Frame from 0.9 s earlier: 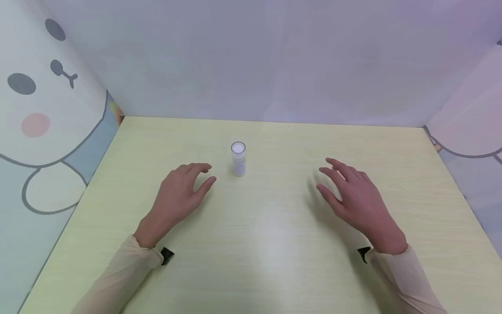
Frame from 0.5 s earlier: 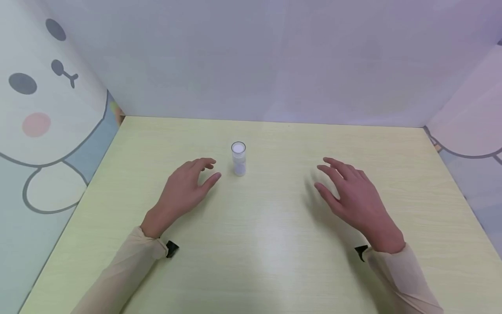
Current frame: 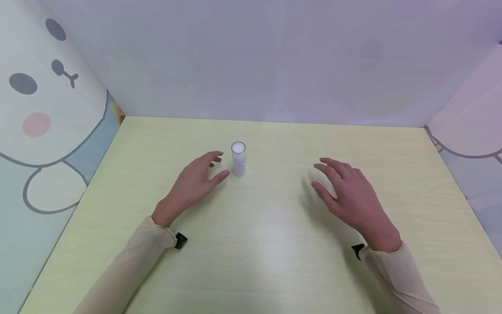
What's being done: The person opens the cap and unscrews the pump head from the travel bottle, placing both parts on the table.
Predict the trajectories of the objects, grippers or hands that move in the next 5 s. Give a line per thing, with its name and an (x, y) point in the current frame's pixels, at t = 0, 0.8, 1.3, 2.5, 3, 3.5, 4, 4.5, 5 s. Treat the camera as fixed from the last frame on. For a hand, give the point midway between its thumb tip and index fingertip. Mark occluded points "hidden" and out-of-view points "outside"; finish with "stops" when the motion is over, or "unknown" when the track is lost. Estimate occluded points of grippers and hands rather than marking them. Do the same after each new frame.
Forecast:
clear travel bottle: (239, 166) (240, 166) (241, 166) (253, 177) (258, 185) (261, 192) (257, 189) stops
clear plastic cap: (238, 150) (239, 150) (240, 150) (260, 168) (269, 177) (276, 186) (282, 180) stops
white pump head: (238, 151) (239, 151) (240, 151) (260, 168) (269, 177) (276, 186) (279, 180) stops
left hand: (224, 164) (237, 159) (240, 164) (253, 180) (259, 188) (264, 195) (268, 190) stops
right hand: (317, 177) (307, 177) (302, 177) (285, 178) (279, 182) (273, 188) (282, 180) stops

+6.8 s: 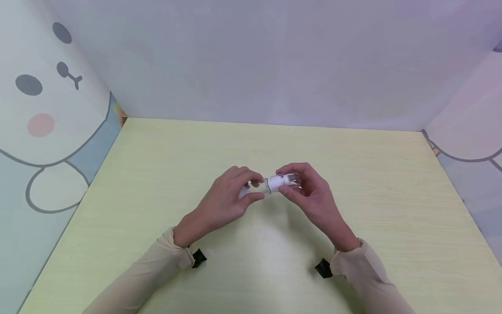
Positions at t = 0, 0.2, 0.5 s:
right hand: (282, 180) (288, 177) (293, 176)

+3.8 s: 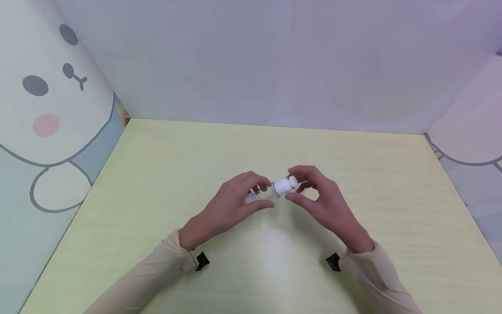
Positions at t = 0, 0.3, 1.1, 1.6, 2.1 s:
clear travel bottle: (260, 194) (263, 198) (264, 203) stops
white pump head: (285, 186) (288, 188) (288, 194) (288, 197) (288, 193)
left hand: (272, 200) (274, 203) (277, 210) stops
right hand: (289, 186) (286, 193) (283, 201) (282, 205) (285, 197)

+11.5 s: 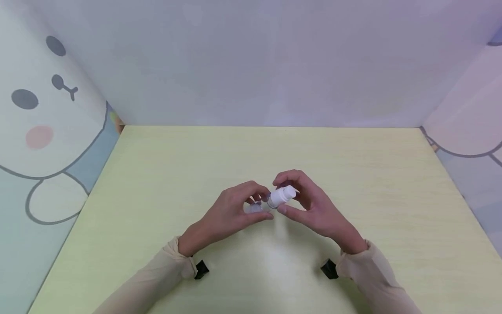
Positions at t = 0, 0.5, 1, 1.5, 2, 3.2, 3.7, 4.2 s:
clear travel bottle: (260, 206) (257, 204) (257, 205) (258, 205) (259, 207) (251, 191) stops
white pump head: (282, 195) (281, 194) (280, 194) (281, 195) (284, 194) (287, 183) (275, 196) (274, 200)
left hand: (271, 211) (269, 209) (269, 210) (269, 210) (271, 211) (258, 195) stops
right hand: (279, 198) (280, 196) (279, 195) (282, 197) (282, 195) (284, 187) (275, 200) (274, 203)

